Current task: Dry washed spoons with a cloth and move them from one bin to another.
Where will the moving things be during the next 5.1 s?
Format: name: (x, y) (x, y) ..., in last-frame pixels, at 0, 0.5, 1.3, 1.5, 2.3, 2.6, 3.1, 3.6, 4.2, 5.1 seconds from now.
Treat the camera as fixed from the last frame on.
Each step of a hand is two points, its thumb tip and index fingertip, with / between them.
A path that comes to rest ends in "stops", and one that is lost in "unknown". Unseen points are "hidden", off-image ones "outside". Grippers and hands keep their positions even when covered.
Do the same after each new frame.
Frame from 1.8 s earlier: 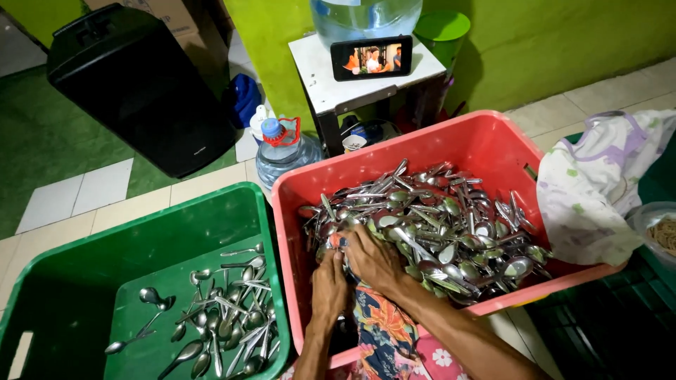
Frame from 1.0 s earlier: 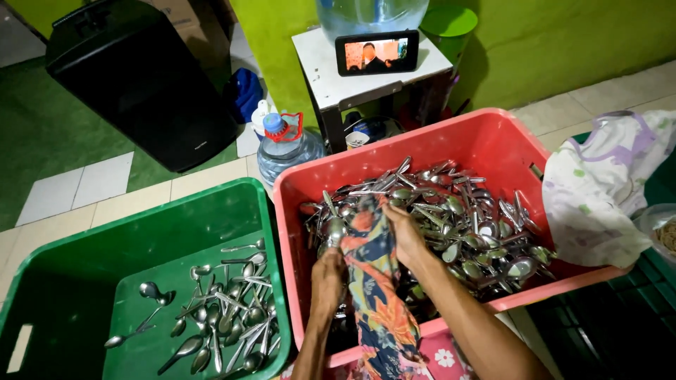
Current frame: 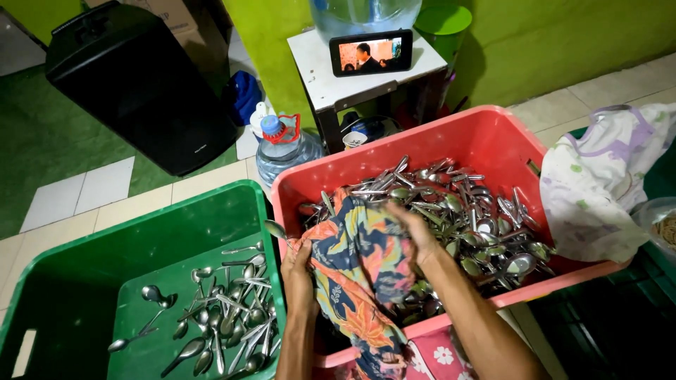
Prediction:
dark floral cloth: (357, 274) (366, 279) (389, 273) (387, 278) (382, 260) (384, 257) (383, 258) (380, 271) (387, 308) (388, 311)
metal spoon: (287, 237) (306, 244) (207, 294) hidden hidden hidden hidden hidden hidden hidden
metal spoon: hidden hidden hidden hidden hidden hidden hidden (300, 189) (343, 245) (343, 247)
left hand: (306, 245)/(314, 238) (319, 250)/(330, 245) (221, 298)/(196, 297) (257, 265)/(249, 255) (316, 204)/(309, 198) (319, 204)/(325, 197) (314, 205)/(318, 195) (289, 220)/(283, 225) (343, 261)/(346, 265) (341, 270)/(344, 272)
right hand: (385, 205)/(373, 218) (391, 208)/(376, 214) (400, 205)/(396, 203) (402, 198)/(401, 203) (400, 201)/(397, 203) (399, 197)/(397, 199) (399, 199)/(395, 200) (402, 200)/(393, 211) (362, 228)/(363, 218) (351, 220)/(354, 215)

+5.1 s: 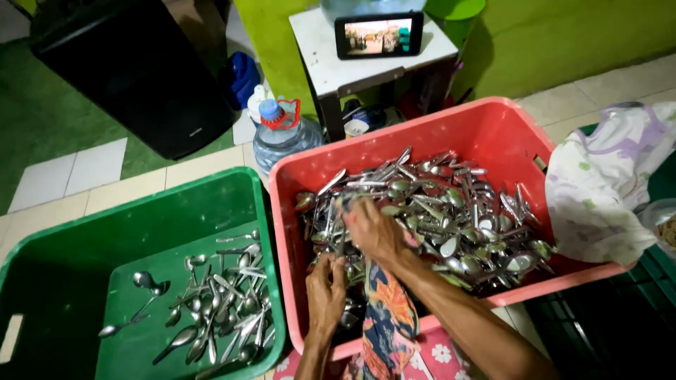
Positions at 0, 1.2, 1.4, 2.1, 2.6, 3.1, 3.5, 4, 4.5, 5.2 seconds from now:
dark floral cloth: (387, 304) (375, 281) (379, 276) (382, 296) (387, 289) (389, 299) (385, 306) (381, 311) (383, 312) (387, 314)
metal spoon: (342, 239) (355, 227) (360, 231) (343, 225) (355, 231) (369, 236) (342, 223) (300, 206) (342, 209) (334, 229)
left hand: (340, 262)/(343, 264) (338, 263)/(351, 266) (342, 264)/(352, 269) (340, 261)/(349, 269) (337, 264)/(346, 270) (378, 256)/(370, 269) (357, 229)/(355, 222) (309, 225)/(320, 222) (334, 244)/(340, 241) (337, 249)/(342, 240)
right hand: (352, 211)/(355, 205) (371, 200)/(355, 207) (382, 187)/(367, 194) (350, 217)/(348, 209) (368, 211)/(373, 192) (368, 205)/(371, 201) (356, 210)/(355, 217) (345, 233)/(340, 239) (340, 232)/(338, 221) (345, 228)/(335, 216)

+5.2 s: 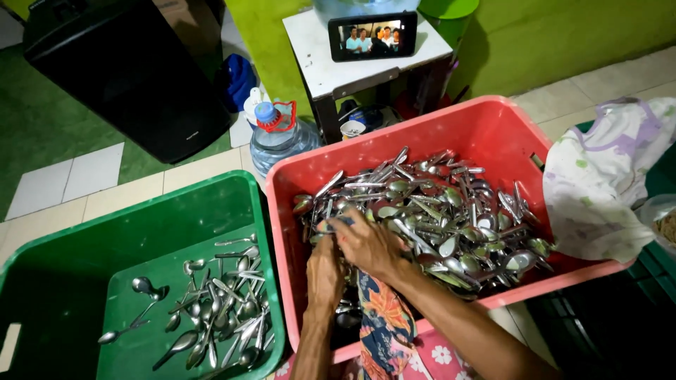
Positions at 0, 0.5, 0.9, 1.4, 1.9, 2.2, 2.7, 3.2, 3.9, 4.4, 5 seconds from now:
dark floral cloth: (384, 315) (384, 311) (384, 300) (383, 311) (384, 299) (384, 311) (380, 284) (388, 293) (384, 315) (379, 296) (384, 313)
metal spoon: (330, 230) (335, 220) (343, 230) (334, 231) (355, 229) (330, 229) (336, 225) (328, 224) (328, 221) (307, 242) (341, 228)
left hand: (334, 250)/(339, 241) (341, 248)/(328, 237) (350, 255)/(341, 248) (330, 256)/(334, 231) (355, 248)/(357, 251) (344, 248)/(347, 255) (328, 241)/(339, 253) (336, 244)/(347, 258) (332, 234)/(335, 225) (300, 238)/(318, 247) (340, 248)/(350, 256)
right hand: (341, 229)/(331, 218) (339, 224)/(326, 216) (359, 209)/(346, 196) (342, 228)/(328, 219) (373, 196)/(367, 179) (339, 227)/(327, 219) (369, 201)/(368, 198) (367, 207)/(360, 199) (338, 246)/(351, 246) (351, 222)/(350, 208) (351, 225)/(352, 217)

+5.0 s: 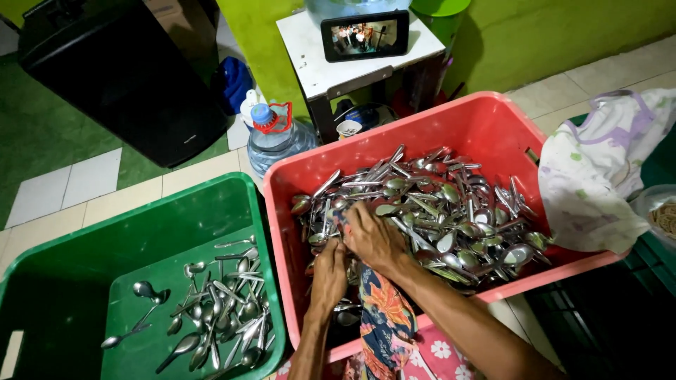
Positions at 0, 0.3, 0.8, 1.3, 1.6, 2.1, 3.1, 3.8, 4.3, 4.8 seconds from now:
dark floral cloth: (384, 311) (383, 297) (376, 280) (384, 310) (380, 301) (383, 301) (382, 324) (378, 309) (377, 309) (381, 302)
metal spoon: (340, 227) (340, 226) (342, 233) (335, 226) (353, 221) (343, 249) hidden (318, 238) (313, 221) (295, 221)
left hand: (339, 247)/(350, 255) (334, 245)/(351, 249) (337, 248)/(350, 265) (336, 242)/(342, 250) (340, 243)/(345, 234) (324, 230)/(317, 224) (315, 222)/(324, 211) (293, 212)/(299, 204) (301, 212)/(303, 208) (294, 218)/(304, 211)
right hand: (350, 224)/(351, 216) (364, 204)/(367, 194) (379, 183)/(378, 195) (348, 221)/(343, 216) (367, 199)/(376, 187) (341, 222)/(358, 236) (338, 250)/(336, 243) (328, 257)/(355, 264) (320, 258)/(335, 249) (340, 228)/(344, 222)

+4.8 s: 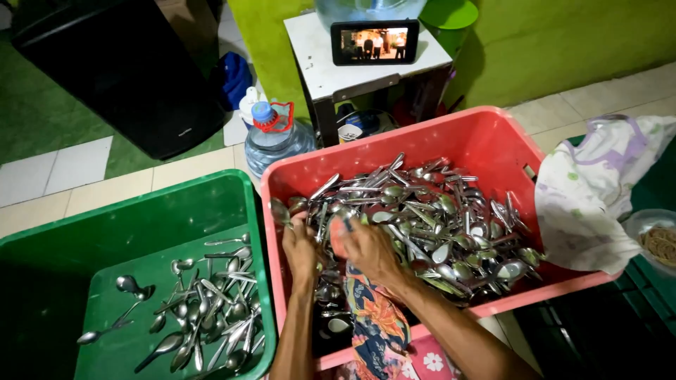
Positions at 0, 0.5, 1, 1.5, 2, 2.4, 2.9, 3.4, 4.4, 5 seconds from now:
dark floral cloth: (377, 311) (378, 294) (380, 276) (376, 275) (377, 274) (376, 273) (378, 277) (376, 277) (377, 278) (376, 285)
metal spoon: (292, 224) (352, 227) (254, 249) (232, 250) stops
left hand: (292, 221)/(303, 214) (345, 239)/(356, 248) (266, 251)/(260, 238) (325, 243)/(327, 235) (340, 261)/(339, 242) (343, 261)/(338, 242) (338, 261)/(333, 245) (312, 241)/(314, 239) (310, 244)/(307, 241) (328, 247)/(339, 256)
right hand: (339, 235)/(343, 228) (371, 201)/(367, 201) (403, 191)/(389, 190) (401, 187)/(389, 197) (404, 185)/(392, 194) (402, 186)/(392, 197) (395, 186)/(385, 197) (398, 189)/(388, 198) (394, 196)/(390, 190) (372, 206)/(378, 197)

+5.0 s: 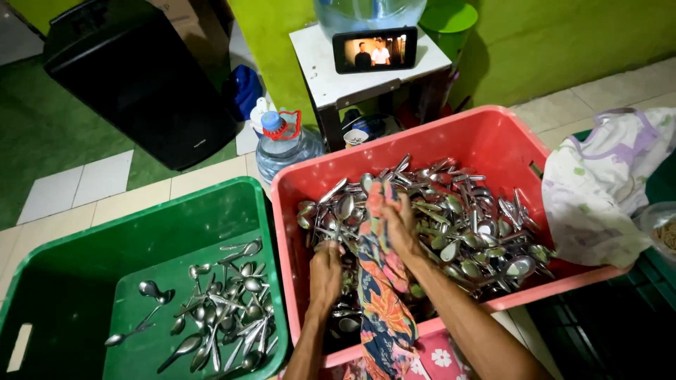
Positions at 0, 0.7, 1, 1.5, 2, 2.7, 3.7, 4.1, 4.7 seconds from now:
dark floral cloth: (383, 285) (384, 309) (383, 292) (381, 280) (386, 305) (385, 309) (382, 325) (380, 317) (378, 301)
metal spoon: (338, 230) (353, 245) (359, 226) (368, 228) (353, 239) (361, 234) (329, 212) (293, 219) (324, 206)
left hand: (335, 248)/(345, 257) (346, 252)/(355, 266) (344, 251)/(353, 266) (353, 253)/(363, 267) (333, 252)/(347, 239) (375, 246)/(352, 217) (334, 230)/(351, 225) (310, 230)/(321, 236) (331, 231)/(339, 225)
right hand: (377, 208)/(383, 199) (357, 225)/(356, 214) (388, 191)/(386, 200) (395, 197)/(396, 194) (375, 212)/(377, 206) (382, 209)/(382, 219) (346, 246)/(334, 238) (338, 249)/(342, 263) (361, 204)/(341, 214)

